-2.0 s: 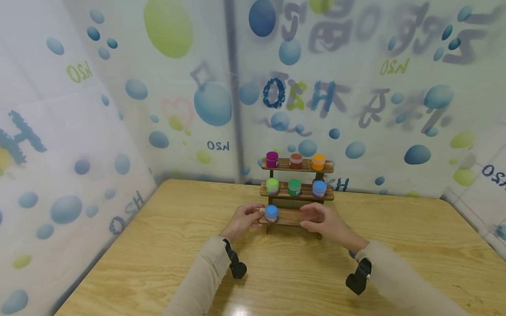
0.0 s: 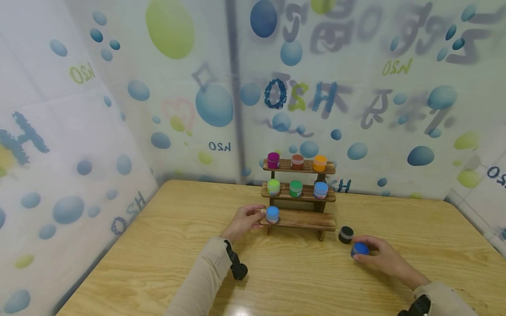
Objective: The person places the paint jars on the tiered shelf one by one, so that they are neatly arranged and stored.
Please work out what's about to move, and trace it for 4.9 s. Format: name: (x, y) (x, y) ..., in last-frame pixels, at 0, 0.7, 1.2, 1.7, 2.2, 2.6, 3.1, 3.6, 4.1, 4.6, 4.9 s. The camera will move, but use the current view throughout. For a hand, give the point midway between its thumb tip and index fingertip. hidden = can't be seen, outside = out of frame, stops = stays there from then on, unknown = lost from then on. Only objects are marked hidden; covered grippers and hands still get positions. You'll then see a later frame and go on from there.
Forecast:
dark blue paint jar: (360, 252) (359, 252) (358, 246) (344, 236) (318, 229) (307, 222) (299, 217) stops
right hand: (348, 247) (347, 247) (347, 242) (334, 232) (308, 227) (296, 220) (289, 216) stops

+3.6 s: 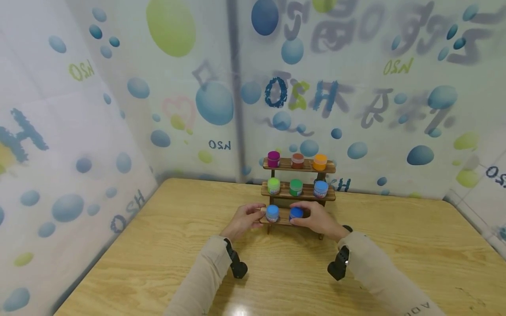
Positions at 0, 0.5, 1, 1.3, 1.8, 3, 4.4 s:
right hand: (286, 214) (285, 215) (286, 215) (289, 215) (301, 214) (342, 223) (338, 230)

